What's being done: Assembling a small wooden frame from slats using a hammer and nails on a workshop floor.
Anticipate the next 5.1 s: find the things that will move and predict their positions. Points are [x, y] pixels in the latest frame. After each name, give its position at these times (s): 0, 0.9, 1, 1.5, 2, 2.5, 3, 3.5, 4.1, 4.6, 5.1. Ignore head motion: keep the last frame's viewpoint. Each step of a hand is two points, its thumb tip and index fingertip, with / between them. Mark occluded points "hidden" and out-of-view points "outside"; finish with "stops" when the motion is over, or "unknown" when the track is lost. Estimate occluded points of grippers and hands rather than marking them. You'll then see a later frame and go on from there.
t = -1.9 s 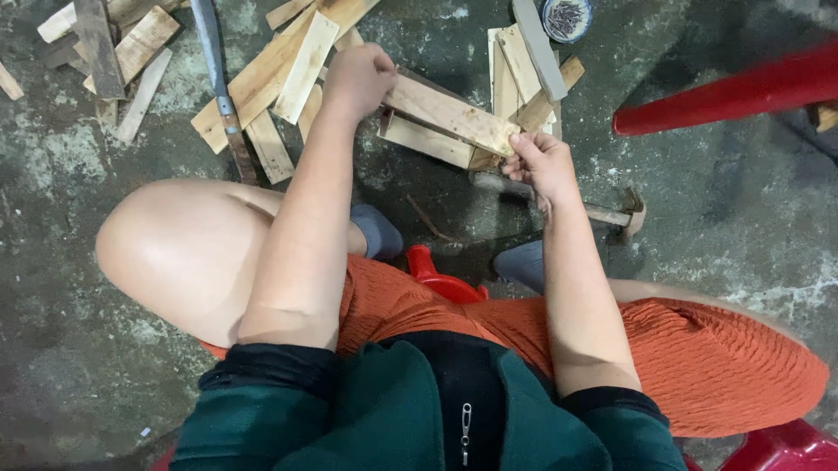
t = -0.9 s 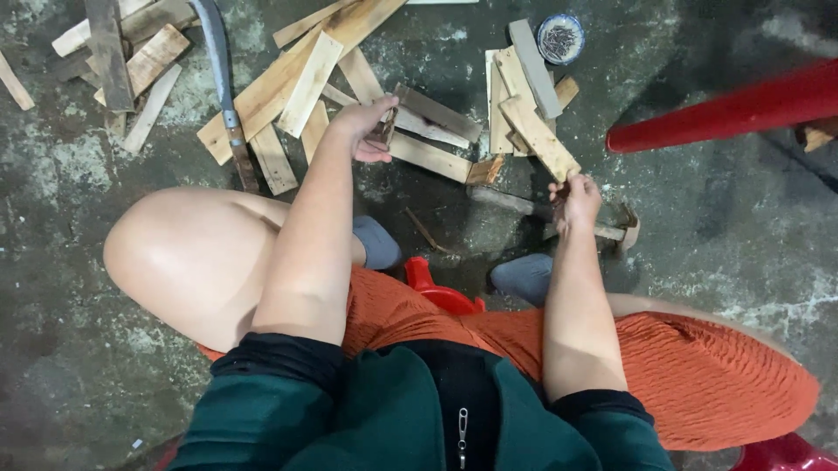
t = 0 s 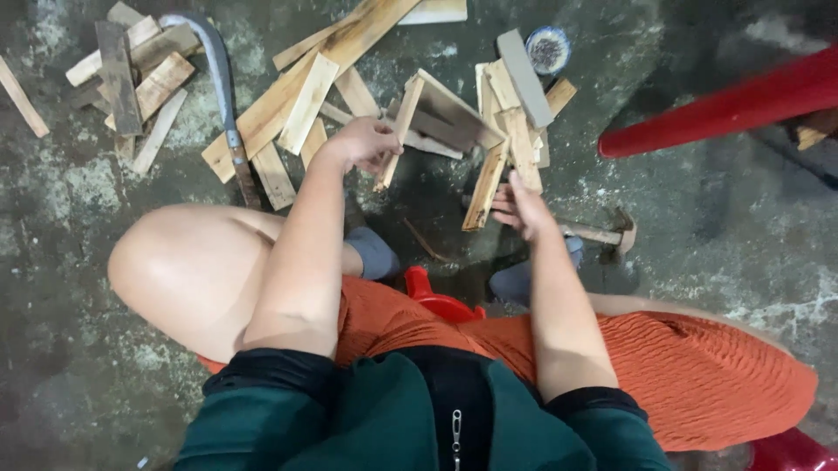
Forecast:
pale wooden slat with a knotted end: [522, 149] [522, 149] [522, 149] [522, 149] [522, 149] [522, 149] [525, 132] [522, 99] [379, 156] [406, 150] [447, 140]
U-shaped wooden frame: [452, 124] [502, 73] [501, 73] [500, 77] [446, 136] [436, 176] [433, 170] [430, 168] [418, 176] [422, 176] [425, 173]
left hand: [399, 151]/[392, 139] [421, 147]/[420, 115] [421, 148]/[419, 116] [421, 151]/[420, 118] [406, 158]/[399, 165] [396, 154]/[388, 178] [384, 124]/[375, 157] [375, 139]/[379, 146] [373, 128]/[379, 139] [385, 146]/[378, 151] [382, 139]/[381, 125]
right hand: [514, 170]/[502, 185] [544, 136]/[532, 137] [544, 136]/[532, 137] [542, 137]/[531, 138] [501, 161]/[501, 174] [499, 162]/[495, 180] [527, 175]/[549, 163] [521, 155]/[542, 133] [471, 186]/[463, 151] [510, 152]/[516, 127] [504, 171]/[506, 173]

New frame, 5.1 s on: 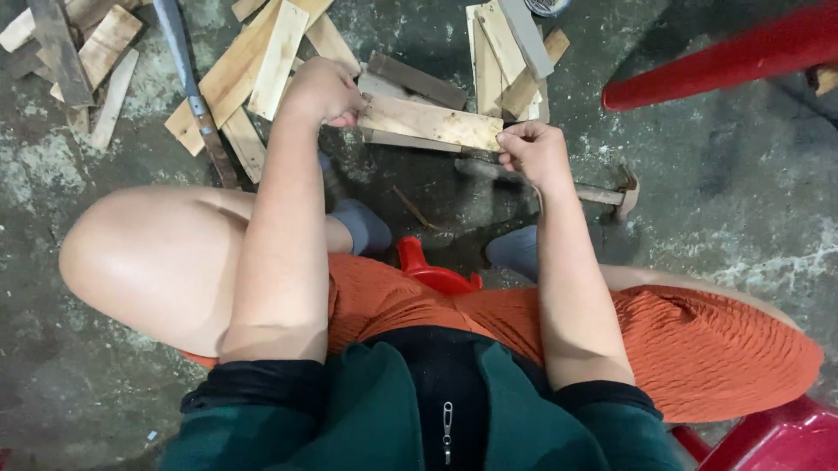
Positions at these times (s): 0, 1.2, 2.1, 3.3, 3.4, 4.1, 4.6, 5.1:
pale wooden slat with a knotted end: [431, 123] [427, 124] [419, 117] [408, 113] [407, 112] [404, 108] [407, 106] [418, 106]
U-shaped wooden frame: [414, 141] [413, 141] [390, 136] stops
left hand: [362, 106]/[361, 89] [356, 105]/[368, 99] [477, 128]/[486, 118] [478, 147]/[484, 120] [479, 146]/[485, 117] [480, 139]/[486, 108] [482, 141]/[488, 105] [503, 118]/[490, 119]
right hand: [500, 136]/[502, 138] [496, 139]/[496, 136] [498, 135]/[499, 135] [501, 130]/[500, 127] [502, 127]/[501, 124] [498, 118]/[498, 117] [496, 119]/[498, 118] [495, 119]/[512, 118]

